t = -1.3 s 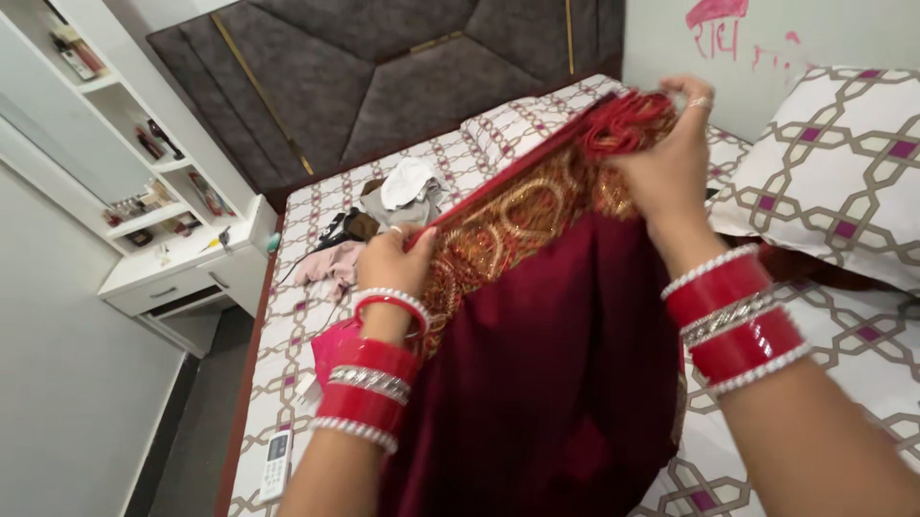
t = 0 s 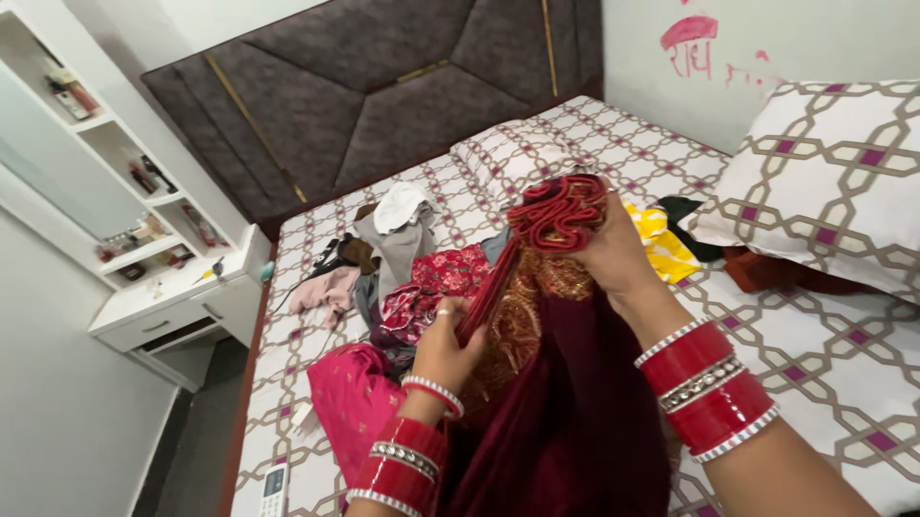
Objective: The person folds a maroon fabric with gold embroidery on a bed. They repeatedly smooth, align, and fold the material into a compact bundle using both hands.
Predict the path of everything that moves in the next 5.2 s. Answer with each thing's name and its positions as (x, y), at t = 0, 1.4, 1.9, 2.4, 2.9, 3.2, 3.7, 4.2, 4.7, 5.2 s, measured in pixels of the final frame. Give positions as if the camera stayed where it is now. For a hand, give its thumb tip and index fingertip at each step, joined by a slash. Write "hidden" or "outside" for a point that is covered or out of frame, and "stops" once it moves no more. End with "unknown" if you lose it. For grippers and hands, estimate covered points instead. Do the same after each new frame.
maroon fabric with gold embroidered border: (561, 366) (531, 355) (549, 444) (570, 467) (562, 452) (566, 444) (561, 440) (553, 427) (556, 425) (564, 426)
left hand: (484, 325)/(465, 304) (333, 286)/(333, 277) (440, 327)/(446, 328) (482, 345)/(489, 342) (499, 380)/(495, 356) (485, 373)/(480, 354) (497, 377)/(481, 370) (452, 401)/(448, 390) (456, 407)/(445, 390) (460, 418)/(477, 402)
right hand: (543, 240)/(566, 188) (646, 185)/(649, 155) (530, 284)/(545, 278) (514, 341)/(512, 316) (508, 334)/(512, 302) (519, 321)/(524, 293) (543, 320)/(537, 308) (570, 306)/(566, 294) (583, 298)/(579, 285) (580, 303)/(577, 290)

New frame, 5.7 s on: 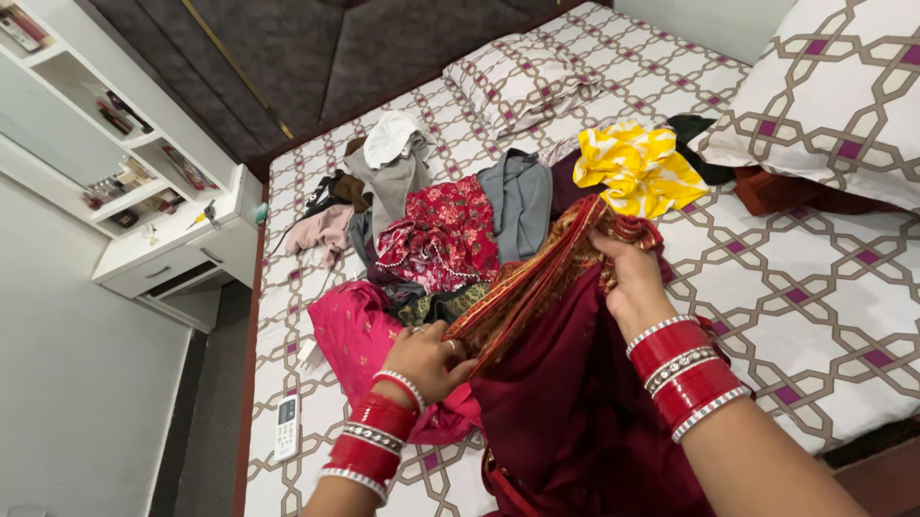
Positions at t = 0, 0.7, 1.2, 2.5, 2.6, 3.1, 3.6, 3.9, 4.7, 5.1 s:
maroon fabric with gold embroidered border: (568, 366) (557, 354) (565, 338) (559, 410) (562, 412) (571, 414) (583, 379) (585, 391) (576, 413) (571, 398)
left hand: (467, 366)/(456, 358) (431, 301)/(425, 301) (445, 320)/(436, 311) (476, 313)/(473, 315) (481, 324)/(474, 325) (496, 366)/(479, 357) (482, 374)/(464, 357) (473, 358)/(466, 342) (484, 356)/(471, 320) (483, 358)/(471, 318)
right hand: (596, 236)/(597, 218) (579, 221)/(591, 202) (569, 203)/(578, 187) (501, 306)/(506, 290) (504, 309)/(510, 295) (512, 352)/(512, 339) (498, 373)/(494, 354) (496, 392)/(492, 343) (513, 358)/(512, 340) (513, 357)/(498, 341)

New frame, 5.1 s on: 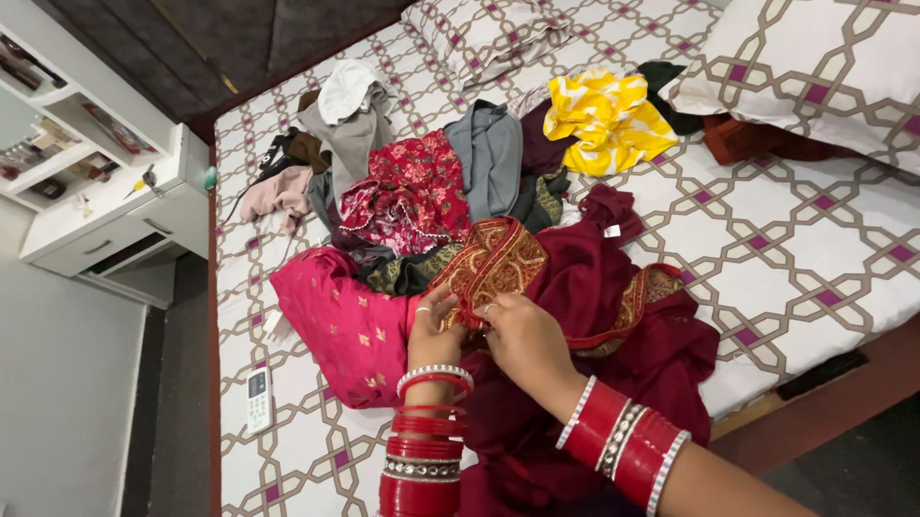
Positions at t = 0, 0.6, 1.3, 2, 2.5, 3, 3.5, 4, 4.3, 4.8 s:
left hand: (461, 328)/(446, 287) (462, 308)/(469, 282) (463, 279)/(461, 268) (450, 278)/(453, 268) (476, 280)/(470, 265) (473, 295)/(468, 281) (462, 267)/(470, 276) (478, 260)/(475, 241) (479, 257)/(485, 238) (486, 238)/(489, 221)
right hand: (494, 329)/(478, 313) (499, 315)/(486, 282) (501, 278)/(495, 270) (490, 300)/(503, 292) (487, 293)/(488, 266) (490, 289)/(494, 261) (473, 305)/(479, 267) (501, 245)/(492, 212) (498, 251)/(500, 233) (494, 232)/(497, 218)

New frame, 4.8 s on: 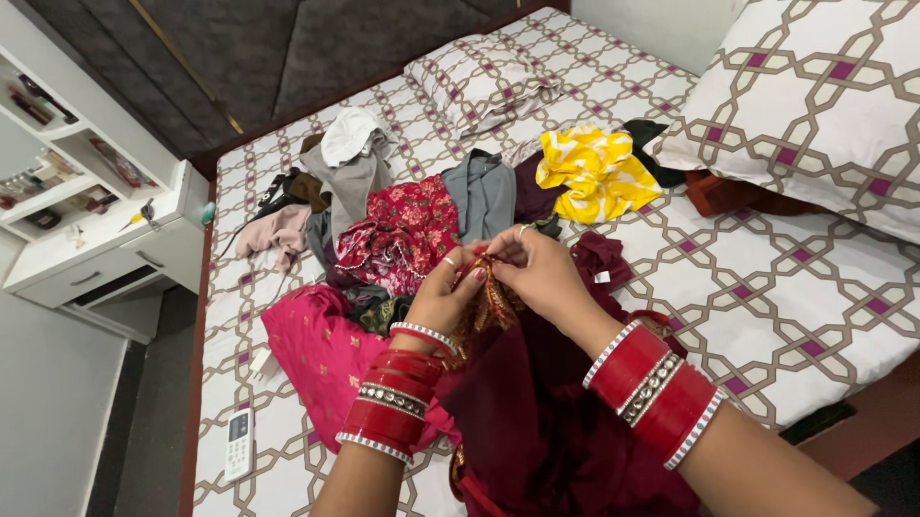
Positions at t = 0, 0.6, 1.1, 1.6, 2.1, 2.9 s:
maroon fabric with gold embroidered border: (549, 399) (524, 382) (532, 380) (542, 385) (516, 328) (383, 263)
left hand: (483, 274)/(486, 258) (474, 263)/(483, 268) (472, 260)/(459, 250) (455, 227)/(452, 226) (397, 206)/(398, 187) outside
right hand: (490, 268)/(494, 254) (483, 282)/(495, 246) (485, 280)/(485, 260) (457, 273)/(451, 241) (375, 149)/(345, 101) outside

